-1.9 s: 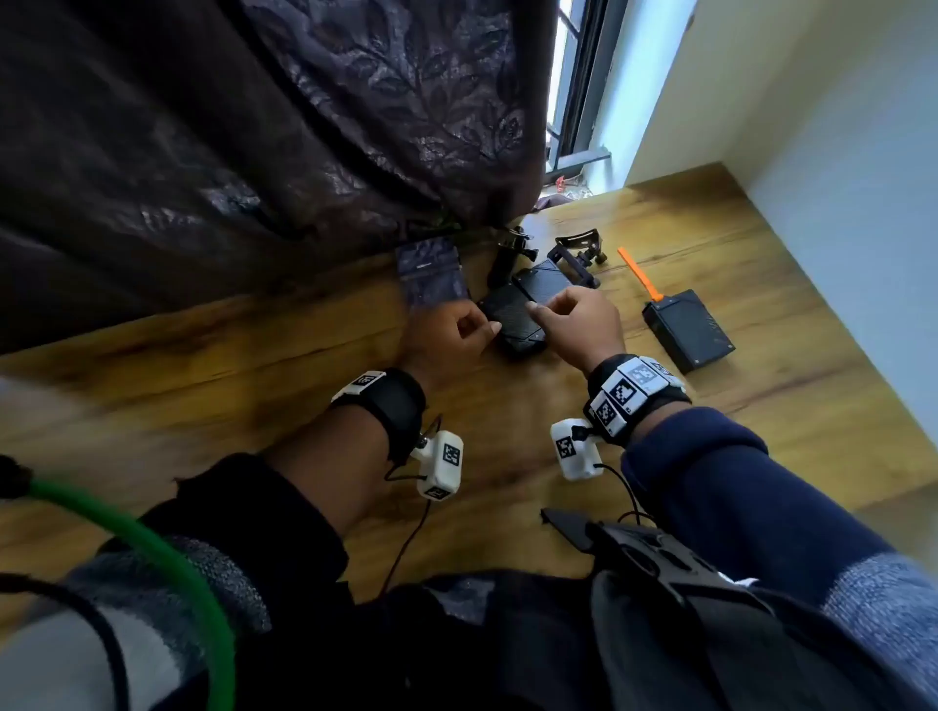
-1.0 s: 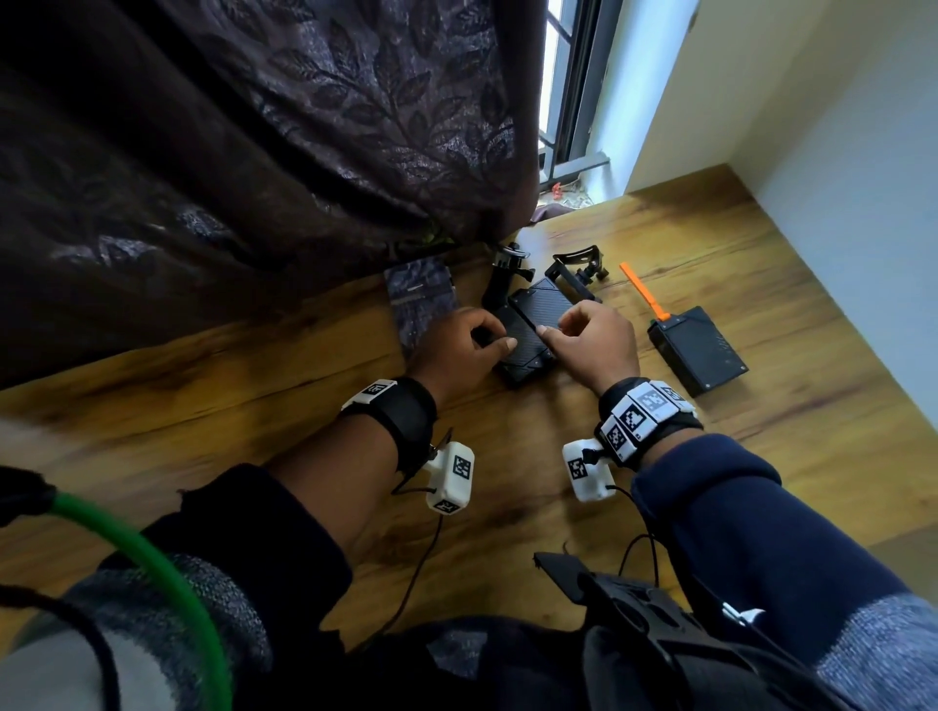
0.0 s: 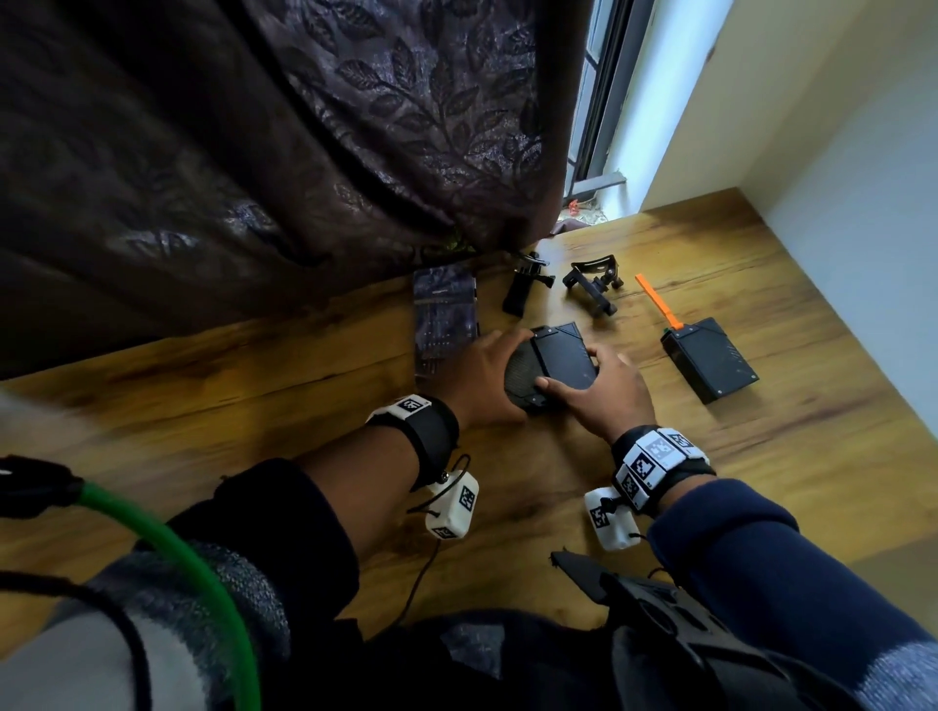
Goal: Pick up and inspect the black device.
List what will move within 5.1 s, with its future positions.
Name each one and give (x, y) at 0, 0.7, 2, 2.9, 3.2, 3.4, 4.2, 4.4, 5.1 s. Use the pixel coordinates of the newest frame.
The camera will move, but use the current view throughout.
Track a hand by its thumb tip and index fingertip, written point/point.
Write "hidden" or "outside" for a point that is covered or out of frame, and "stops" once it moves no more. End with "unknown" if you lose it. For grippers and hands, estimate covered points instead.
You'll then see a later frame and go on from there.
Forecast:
black rectangular device: (525, 378) (445, 451) (288, 476) (275, 465) (267, 468) (264, 470) (312, 499) (270, 506) (219, 474)
left hand: (529, 416)/(528, 336) (440, 511)/(444, 403) (208, 541)/(234, 449) (186, 534)/(207, 432) (176, 538)/(199, 441) (172, 543)/(187, 436) (270, 564)/(287, 498) (210, 528)/(237, 501) (169, 531)/(170, 503)
right hand: (540, 377)/(591, 349) (453, 454)/(475, 433) (290, 454)/(272, 432) (269, 518)/(273, 463) (277, 529)/(267, 456) (259, 551)/(277, 452) (302, 553)/(301, 524) (257, 553)/(251, 500) (186, 517)/(201, 439)

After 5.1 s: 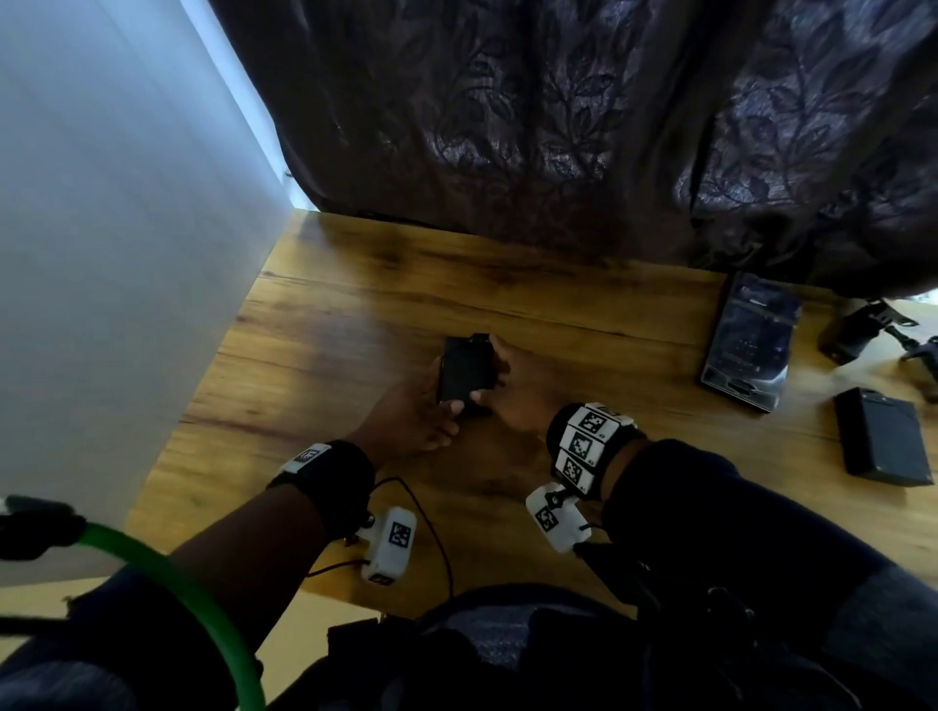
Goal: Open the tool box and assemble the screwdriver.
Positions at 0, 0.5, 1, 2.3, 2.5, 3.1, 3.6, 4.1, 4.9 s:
black tool box with clear lid: (750, 340) (750, 340) (757, 329) (596, 472) (596, 472) (604, 476) (609, 469) (602, 476) (599, 492)
left hand: (463, 399)/(457, 376) (577, 380)/(551, 314) (676, 402)/(665, 375) (577, 526)/(587, 422) (576, 516)/(589, 422) (568, 517)/(595, 420) (554, 395)/(560, 394) (540, 411)/(536, 393) (542, 440)/(540, 429)
right hand: (470, 395)/(495, 335) (606, 363)/(635, 336) (703, 364)/(785, 329) (610, 521)/(610, 432) (612, 518)/(609, 429) (618, 503)/(605, 435) (698, 426)/(701, 426) (680, 436)/(689, 438) (678, 456)/(675, 460)

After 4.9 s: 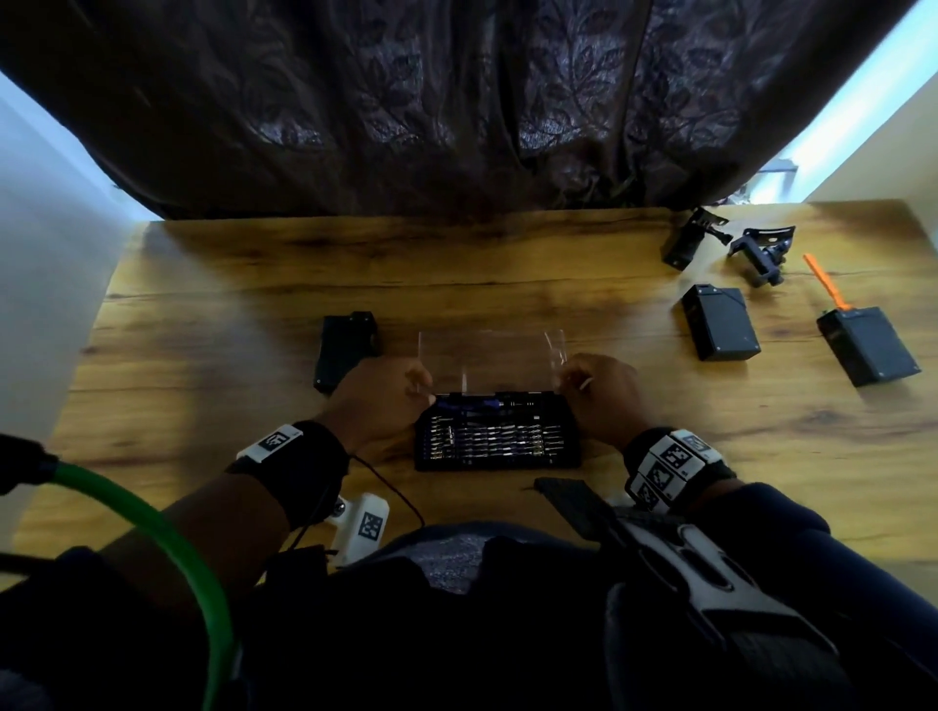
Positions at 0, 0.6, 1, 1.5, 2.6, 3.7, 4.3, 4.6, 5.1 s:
blue and black screwdriver: (487, 403) (485, 406) (487, 408) (485, 406) (479, 372) stops
left hand: (431, 397)/(428, 387) (423, 409)/(425, 399) (421, 403)/(418, 417) (433, 383)/(425, 406) (438, 356)/(441, 363) (479, 430)/(472, 419) (473, 440)/(469, 428) stops
right hand: (557, 380)/(555, 384) (539, 408)/(547, 399) (538, 407)/(549, 402) (538, 407)/(550, 399) (535, 369)/(538, 379) (563, 465)/(568, 468) (553, 463)/(556, 453) (546, 445)/(548, 454) (562, 442)/(570, 468)

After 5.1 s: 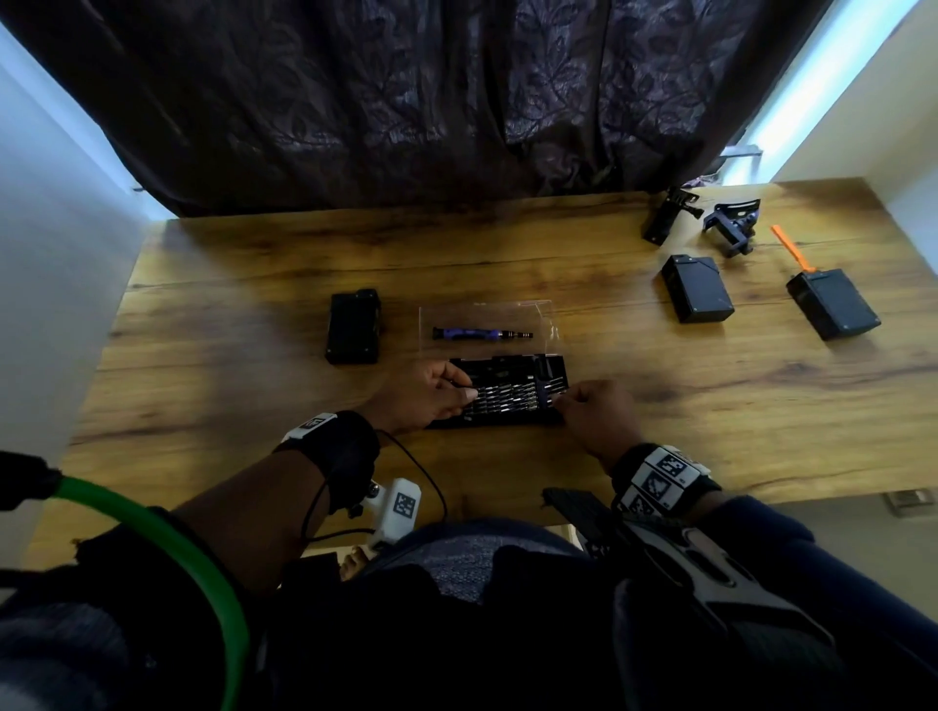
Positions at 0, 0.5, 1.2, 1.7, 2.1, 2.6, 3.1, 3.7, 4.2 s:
blue holder strip of bits: (548, 394) (503, 344) (468, 319) (474, 332) (487, 341) (495, 344) (506, 335) (497, 331) (496, 337)
left hand: (473, 392)/(468, 387) (508, 353)/(508, 340) (470, 332)/(481, 316) (474, 345)/(484, 331) (487, 354)/(499, 339) (496, 352)/(504, 336) (513, 358)/(516, 340) (502, 352)/(508, 343) (495, 355)/(504, 346)
right hand: (556, 398)/(564, 420) (511, 351)/(515, 366) (488, 328)/(484, 337) (492, 336)/(487, 347) (500, 345)/(495, 355) (507, 346)/(504, 360) (519, 343)/(518, 353) (507, 344)/(510, 350) (522, 337)/(524, 345)

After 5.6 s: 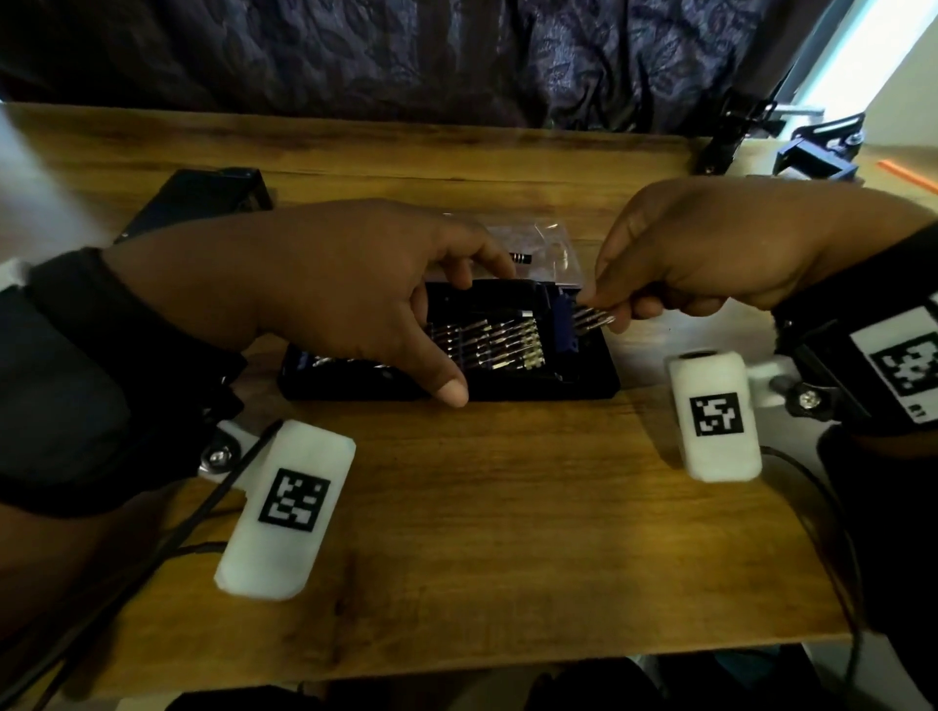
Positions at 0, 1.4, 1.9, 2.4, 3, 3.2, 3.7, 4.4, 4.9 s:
blue and black screwdriver: (516, 258) (444, 237) (427, 231) (424, 227) (409, 205) (376, 167) (360, 113) (350, 107) (349, 122)
blue holder strip of bits: (577, 321) (549, 316) stops
small metal screwdriver bit: hidden hidden hidden hidden hidden (456, 158) (489, 46) (472, 64) (470, 94)
left hand: (501, 404)/(552, 263) (424, 243)/(443, 213) (362, 290)/(399, 253) (371, 311)/(400, 252) (412, 216)/(423, 134) (425, 177)/(433, 155) (415, 89)/(415, 140) (401, 80)/(415, 127) (406, 110)/(406, 154)
right hand: (580, 301)/(615, 331) (566, 223)/(526, 226) (513, 230)/(502, 206) (504, 258)/(506, 252) (484, 209)/(497, 211) (462, 146)/(474, 165) (496, 26)/outside (490, 44)/(503, 40) (476, 88)/(480, 87)

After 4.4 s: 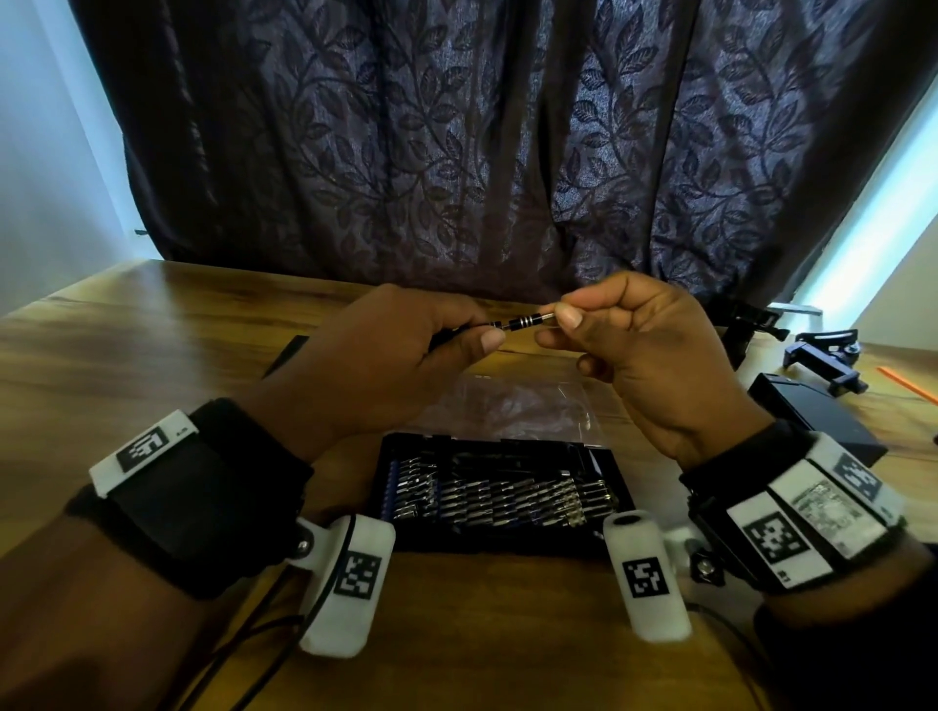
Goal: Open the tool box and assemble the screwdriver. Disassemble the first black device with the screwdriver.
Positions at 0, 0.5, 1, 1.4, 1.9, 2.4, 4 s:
black rectangular device: (289, 353) (289, 353) (289, 353) (298, 382) (338, 376) (472, 371) (448, 359)
blue and black screwdriver: (457, 334) (455, 344) (517, 435) (519, 358) (547, 355) (618, 337) (671, 329)
small metal screwdriver bit: (548, 315) (545, 334) (562, 389) (574, 428) (547, 451) (514, 390) (510, 309)
left hand: (499, 326)/(499, 344) (498, 341)/(489, 362) (515, 443)/(509, 380) (346, 465)/(351, 350) (370, 428)/(347, 379) (479, 462)/(507, 321) (487, 333)/(489, 319)
right hand: (563, 308)/(571, 303) (551, 334)/(552, 328) (529, 438)/(527, 467) (548, 403)/(525, 404) (542, 410)/(534, 399) (559, 350)/(544, 364) (635, 296)/(620, 303)

